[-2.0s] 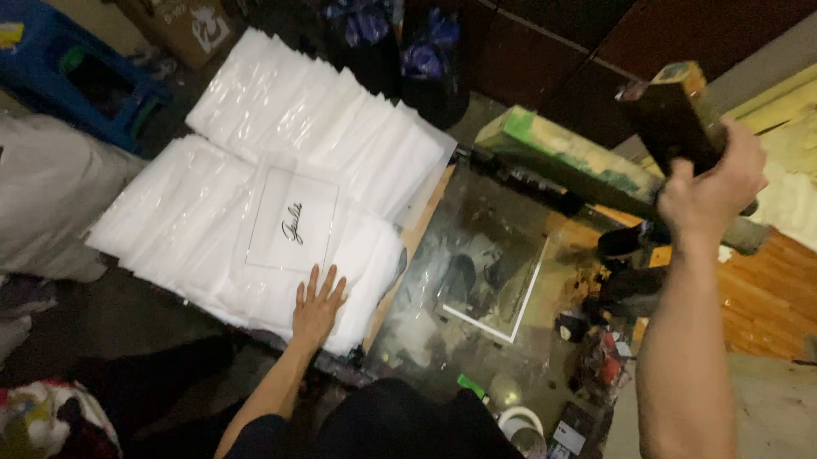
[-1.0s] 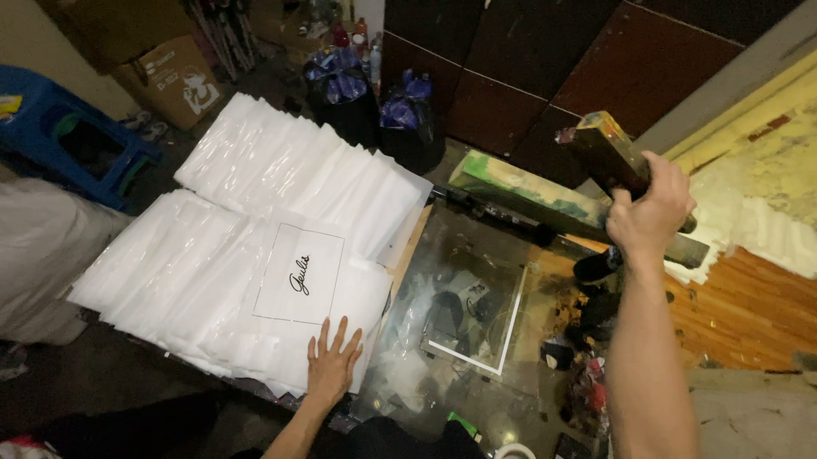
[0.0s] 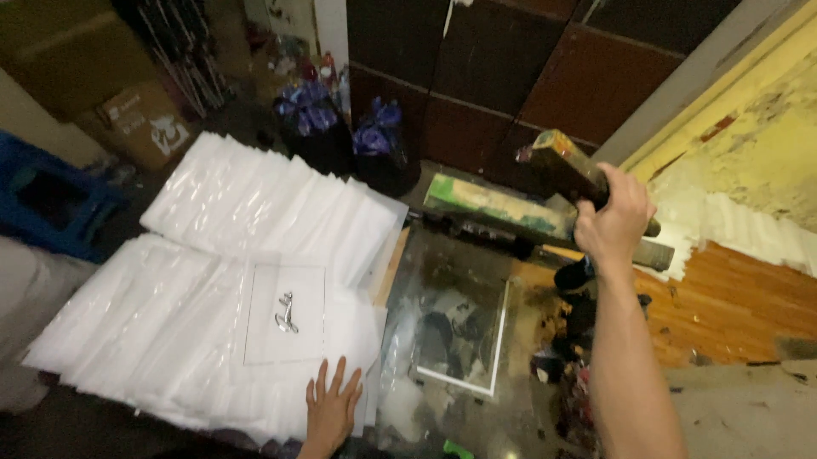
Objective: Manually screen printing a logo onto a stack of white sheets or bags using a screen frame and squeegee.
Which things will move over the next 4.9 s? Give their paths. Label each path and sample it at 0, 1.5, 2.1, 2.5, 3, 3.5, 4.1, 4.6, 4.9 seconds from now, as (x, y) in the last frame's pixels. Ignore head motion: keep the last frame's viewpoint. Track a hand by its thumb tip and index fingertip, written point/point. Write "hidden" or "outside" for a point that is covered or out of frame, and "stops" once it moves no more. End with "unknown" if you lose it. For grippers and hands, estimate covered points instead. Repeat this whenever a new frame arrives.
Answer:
wooden squeegee: (577, 176) (581, 176) (568, 193) (572, 190) (574, 192) (518, 314) (478, 267) (456, 361) (472, 287)
wooden screen printing frame: (539, 219) (539, 220) (532, 231) (532, 229) (534, 230) (496, 265) (467, 299) (461, 303) (460, 304)
white plastic bag: (342, 363) (359, 357) (458, 316) (461, 317) (462, 319) hidden hidden hidden hidden
left hand: (357, 393)/(361, 370) (382, 387)/(384, 364) (489, 353)/(487, 324) (473, 352)/(469, 324) (474, 353)/(467, 324) (422, 369)/(408, 333) (367, 361)/(392, 373) (363, 362)/(388, 383) (365, 364)/(389, 385)
right hand: (586, 202)/(597, 171) (586, 207)/(596, 171) (583, 222)/(587, 187) (584, 218)/(590, 186) (586, 218)/(588, 188) (541, 329)/(538, 308) (477, 284)/(482, 255) (457, 384)/(459, 354) (473, 299)/(472, 278)

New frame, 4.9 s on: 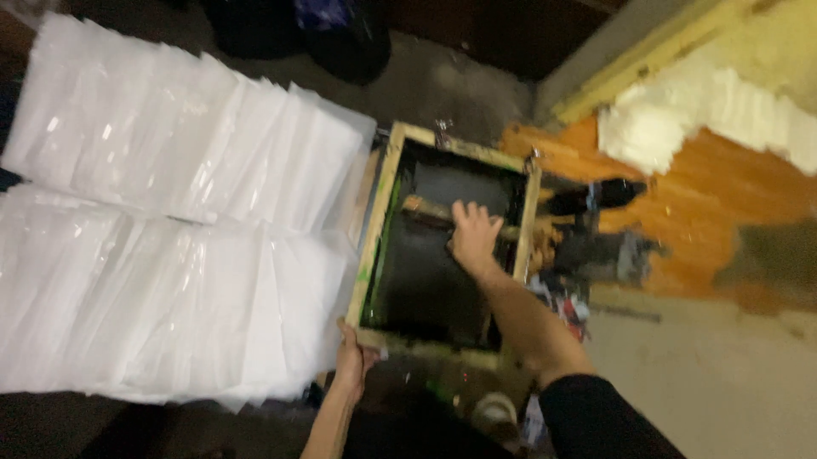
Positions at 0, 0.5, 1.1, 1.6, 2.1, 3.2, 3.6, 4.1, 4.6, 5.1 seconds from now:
wooden squeegee: (457, 219) (448, 267) (541, 203) (573, 169) (582, 154) (573, 143) (570, 139) (566, 138) (573, 166) (565, 162)
wooden screen printing frame: (444, 242) (447, 244) (518, 239) (524, 213) (530, 209) (529, 199) (529, 196) (525, 195) (534, 216) (532, 209)
white plastic bag: hidden hidden (449, 285) (359, 250) (180, 282) hidden hidden hidden hidden hidden
white plastic bag: hidden hidden hidden hidden (321, 308) (429, 258) (436, 259) (436, 260) (443, 268) (441, 257)
left hand: (341, 319)/(370, 333) (341, 322)/(372, 327) (403, 252)/(405, 243) (313, 287)/(311, 295) (361, 333)/(342, 294) (468, 276)/(470, 230) (474, 278)/(477, 227) (477, 276)/(477, 224) (413, 286)/(408, 247) (412, 292)/(408, 253)
right hand: (459, 233)/(458, 209) (453, 294)/(450, 259) (549, 239)/(564, 186) (576, 199)/(597, 146) (588, 193)/(613, 136) unknown

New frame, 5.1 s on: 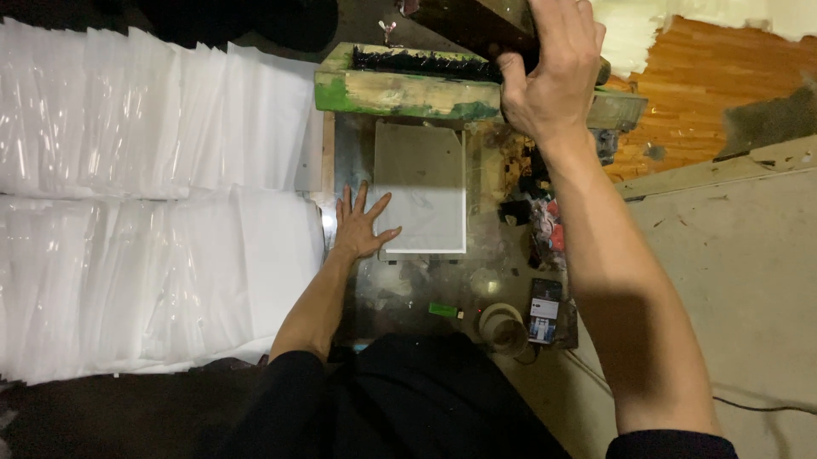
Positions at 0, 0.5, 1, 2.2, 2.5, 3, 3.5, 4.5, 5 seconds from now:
wooden squeegee: (492, 28) (497, 41) (438, 209) (536, 85) (547, 16) outside outside outside outside
wooden screen printing frame: (472, 89) (473, 103) (426, 177) (454, 119) (484, 94) (484, 60) (484, 76) (476, 76) (475, 73)
white plastic bag: (419, 187) (422, 201) (422, 201) (422, 201) (423, 198) (83, 275) (68, 291) (68, 291) hidden
white plastic bag: hidden hidden hidden hidden hidden hidden (291, 268) (423, 193) (420, 191)
left hand: (399, 229)/(388, 194) (380, 215)/(365, 190) (368, 271)/(374, 268) (365, 200)/(366, 197) (374, 235)/(371, 242) (114, 316)/(104, 323) (348, 293)/(343, 267) (457, 212)/(445, 182) (455, 210)/(442, 180)
right hand: (508, 56)/outside (515, 76)/(533, 18) (438, 230)/(438, 194) (539, 116)/(546, 80) (559, 58)/(569, 14) (567, 24)/(581, 26) (552, 27)/outside (551, 42)/outside (551, 43)/outside

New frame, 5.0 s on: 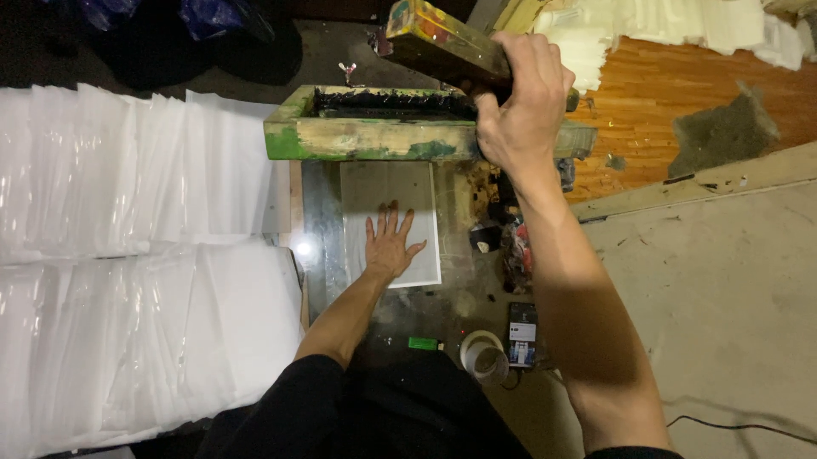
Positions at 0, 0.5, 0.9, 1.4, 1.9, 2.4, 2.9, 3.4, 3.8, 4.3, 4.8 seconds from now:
wooden squeegee: (466, 56) (444, 236) (393, 145) (409, 265) (391, 170) (432, 250) (457, 95) (462, 76) (459, 75) (451, 70) (461, 78)
wooden screen printing frame: (424, 128) (401, 184) (393, 217) (387, 213) (386, 213) (394, 201) (420, 157) (436, 148) (431, 139) (420, 137) (417, 135)
white plastic bag: (389, 224) hidden hidden hidden hidden hidden (377, 250) (38, 386) (38, 386) (38, 386) hidden
white plastic bag: hidden hidden hidden hidden hidden hidden hidden (258, 319) (297, 309) (386, 230) (411, 236)
left hand: (425, 241)/(411, 212) (377, 283)/(342, 256) (351, 318)/(323, 301) (348, 319)/(319, 302) (339, 317)/(318, 304) (314, 313)/(313, 316) (342, 262)/(338, 270) (142, 352)/(98, 363) (326, 338)/(327, 312) (429, 247)/(416, 221) (414, 172)/(414, 159)
right hand: (491, 98)/(495, 47) (458, 235)/(454, 211) (390, 161)/(392, 132) (412, 282)/(408, 258) (397, 195)/(390, 165) (439, 263)/(431, 232) (476, 137)/(476, 85) (468, 99)/(485, 54) (463, 94)/(483, 42) (468, 103)/(474, 57) (462, 117)/(476, 59)

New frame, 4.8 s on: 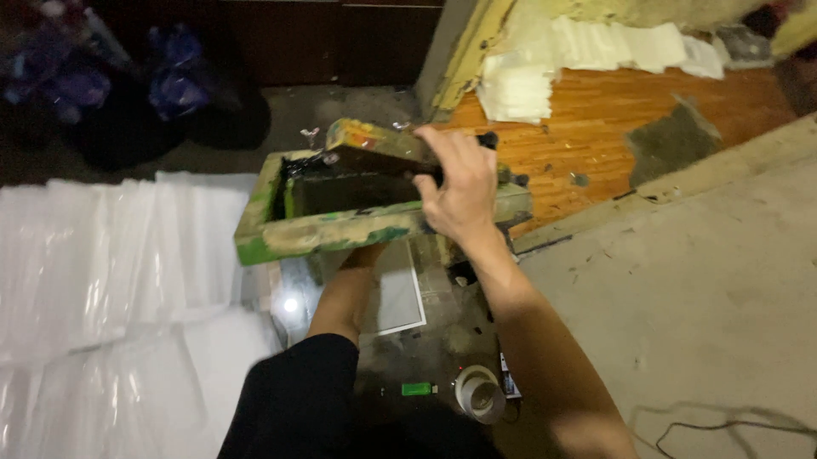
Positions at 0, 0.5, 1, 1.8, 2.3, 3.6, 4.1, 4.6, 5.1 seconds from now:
wooden squeegee: (408, 150) (409, 159) (425, 151) (395, 148) (392, 146) (388, 321) (364, 236) (369, 254) (396, 318)
wooden screen printing frame: (377, 204) (375, 210) (391, 201) (379, 208) (376, 206) (363, 261) stops
white plastic bag: (389, 287) (344, 312) (329, 309) (365, 289) (362, 286) hidden hidden hidden hidden
left hand: (385, 225)/(383, 213) (327, 370)/(327, 367) (396, 337)/(383, 333) (406, 301)/(405, 280) (412, 309)/(399, 266) (322, 370)/(331, 368) (294, 379)/(316, 384) (296, 399)/(313, 386) (291, 374)/(326, 372)
right hand: (416, 182)/(418, 135) (406, 168)/(425, 142) (414, 161)/(428, 126) (406, 166)/(415, 133) (400, 164)/(411, 129) (392, 330)/(386, 311) (369, 263)/(365, 227) (377, 258)/(369, 241) (402, 329)/(396, 305)

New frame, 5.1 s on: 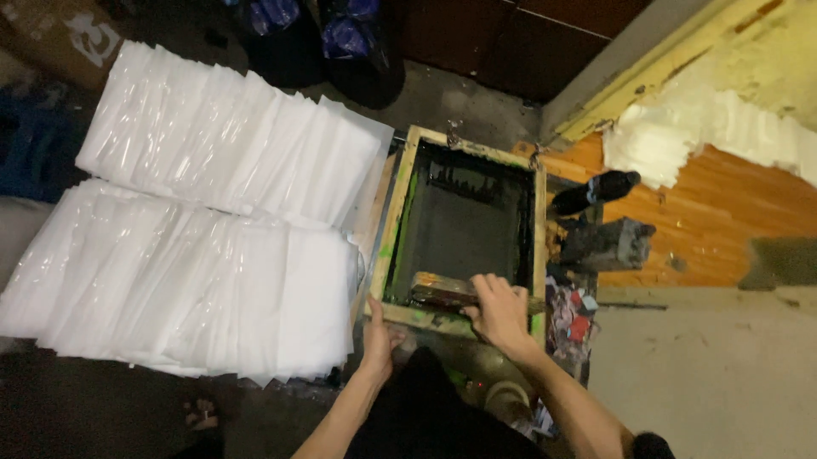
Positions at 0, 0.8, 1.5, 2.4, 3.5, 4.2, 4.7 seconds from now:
wooden squeegee: (470, 295) (603, 87) (607, 100) (605, 119) (598, 119) (477, 169) (458, 294)
wooden screen printing frame: (466, 233) (554, 151) (533, 160) (537, 156) (532, 167) (454, 236) (455, 231)
white plastic bag: hidden (397, 246) (212, 296) (212, 296) hidden hidden hidden
white plastic bag: hidden (302, 295) (317, 299) (451, 246) (455, 248) hidden hidden
left hand: (369, 296)/(391, 313) (328, 283)/(328, 289) (328, 326)/(328, 302) (481, 283)/(475, 247) (441, 289)/(428, 247) (389, 317)/(372, 309) (394, 320)/(370, 312)
right hand: (471, 308)/(475, 283) (613, 127)/(632, 93) (613, 134)/(634, 112) (604, 144)/(628, 111) (600, 161)/(624, 121) (473, 193)/(477, 165) (460, 313)/(463, 288)

